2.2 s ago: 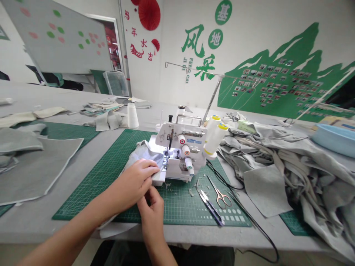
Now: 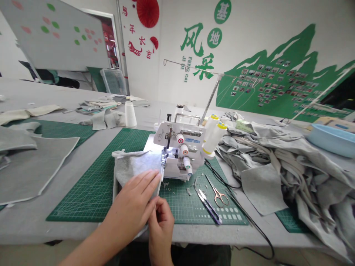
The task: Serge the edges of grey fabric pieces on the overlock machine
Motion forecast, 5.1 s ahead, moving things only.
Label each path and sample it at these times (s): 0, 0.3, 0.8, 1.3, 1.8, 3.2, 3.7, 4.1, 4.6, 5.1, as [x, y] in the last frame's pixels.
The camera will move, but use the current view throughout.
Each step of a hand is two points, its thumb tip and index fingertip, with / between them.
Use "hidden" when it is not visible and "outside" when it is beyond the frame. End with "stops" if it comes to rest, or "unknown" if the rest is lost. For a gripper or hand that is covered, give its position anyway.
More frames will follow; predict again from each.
left hand: [155, 195]/[162, 177] [157, 192]/[165, 175] [154, 204]/[161, 183] [155, 199]/[162, 178] [154, 206]/[163, 183] [154, 206]/[162, 182] [154, 197]/[163, 176] [155, 200]/[163, 178] [153, 207]/[162, 183] [153, 198]/[162, 178]
right hand: [152, 203]/[147, 208] [154, 202]/[148, 209] [153, 203]/[148, 204] [154, 203]/[148, 205] [151, 204]/[147, 205] [149, 205]/[145, 207] [146, 209]/[147, 217] [151, 207]/[148, 216] [153, 207]/[147, 213] [155, 207]/[159, 192]

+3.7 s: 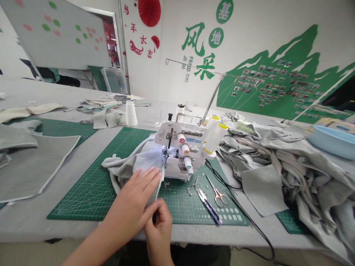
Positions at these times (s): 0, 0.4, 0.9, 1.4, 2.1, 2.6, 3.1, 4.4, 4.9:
grey fabric piece: [135, 164] [135, 164] [136, 166] [136, 162] [135, 159] [138, 163] [138, 161] [138, 159] [138, 156]
left hand: [155, 196]/[164, 175] [156, 199]/[164, 178] [154, 207]/[163, 183] [154, 198]/[163, 178] [158, 195]/[163, 169] [151, 202]/[162, 186] [153, 196]/[164, 179] [148, 193]/[159, 178] [149, 186]/[157, 178]
right hand: [146, 209]/[147, 217] [151, 207]/[148, 216] [154, 207]/[147, 213] [156, 207]/[159, 192] [160, 208]/[148, 209] [156, 209]/[146, 208] [156, 211]/[155, 196] [156, 196]/[159, 178] [156, 194]/[155, 178]

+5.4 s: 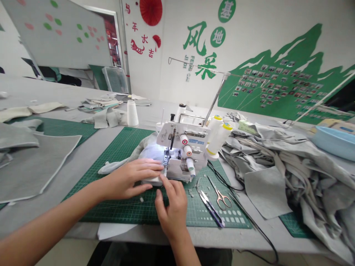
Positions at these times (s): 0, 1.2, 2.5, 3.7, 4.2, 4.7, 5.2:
grey fabric piece: [141, 154] [143, 154] [142, 151] [140, 161] [139, 185] [141, 182] [138, 191]
left hand: [149, 185]/[162, 178] [158, 181]/[160, 170] [154, 173]/[162, 167] [158, 187]/[164, 170] [158, 152]/[159, 149] [172, 118]/[179, 130] [162, 161]/[162, 158]
right hand: [160, 191]/[160, 175] [167, 196]/[165, 185] [151, 185]/[146, 181] [159, 196]/[154, 196] [159, 196]/[152, 192] stops

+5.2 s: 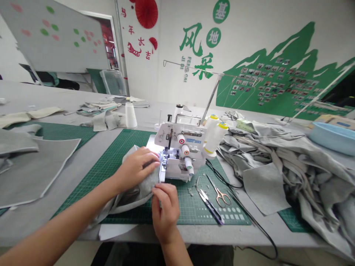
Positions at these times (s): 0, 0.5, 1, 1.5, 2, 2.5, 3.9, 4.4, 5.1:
grey fabric piece: [138, 190] [135, 190] [135, 186] [134, 193] [137, 184] [138, 185] [137, 185] [136, 170] [134, 171]
left hand: [160, 161]/[160, 158] [159, 179]/[166, 170] [163, 181]/[169, 171] [157, 182]/[168, 171] [159, 135]/[155, 117] [153, 129]/[163, 127] [152, 184]/[165, 174] [150, 191]/[167, 175] [158, 185]/[167, 169]
right hand: [158, 194]/[151, 191] [160, 195]/[153, 194] [163, 196]/[156, 195] [162, 194]/[155, 193] [161, 193]/[155, 191] [162, 193]/[155, 192] [150, 218]/[154, 223] [147, 217]/[144, 223] [149, 224]/[151, 223]

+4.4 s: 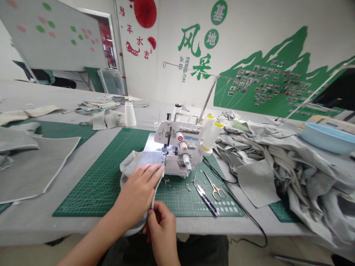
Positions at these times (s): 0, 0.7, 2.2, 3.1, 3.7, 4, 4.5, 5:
left hand: [151, 184]/[166, 169] [158, 178]/[166, 164] [160, 183]/[165, 167] [160, 189]/[165, 172] [161, 180]/[165, 165] [161, 185]/[164, 170] [161, 189]/[166, 174] [161, 186]/[165, 170]
right hand: [147, 208]/[144, 213] [150, 214]/[151, 214] [143, 201]/[141, 209] [139, 204]/[135, 217] [144, 197]/[147, 196] [148, 194]/[147, 203] [154, 196]/[151, 206] [151, 197]/[147, 204]

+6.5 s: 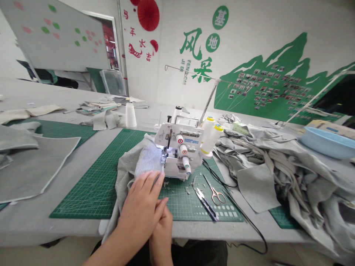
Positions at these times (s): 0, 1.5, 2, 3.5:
grey fabric piece: [133, 168] [133, 168] [133, 168] [136, 160]
left hand: [161, 194]/[165, 175] [161, 198]/[165, 178] [163, 193]/[165, 174] [156, 188]/[165, 173]

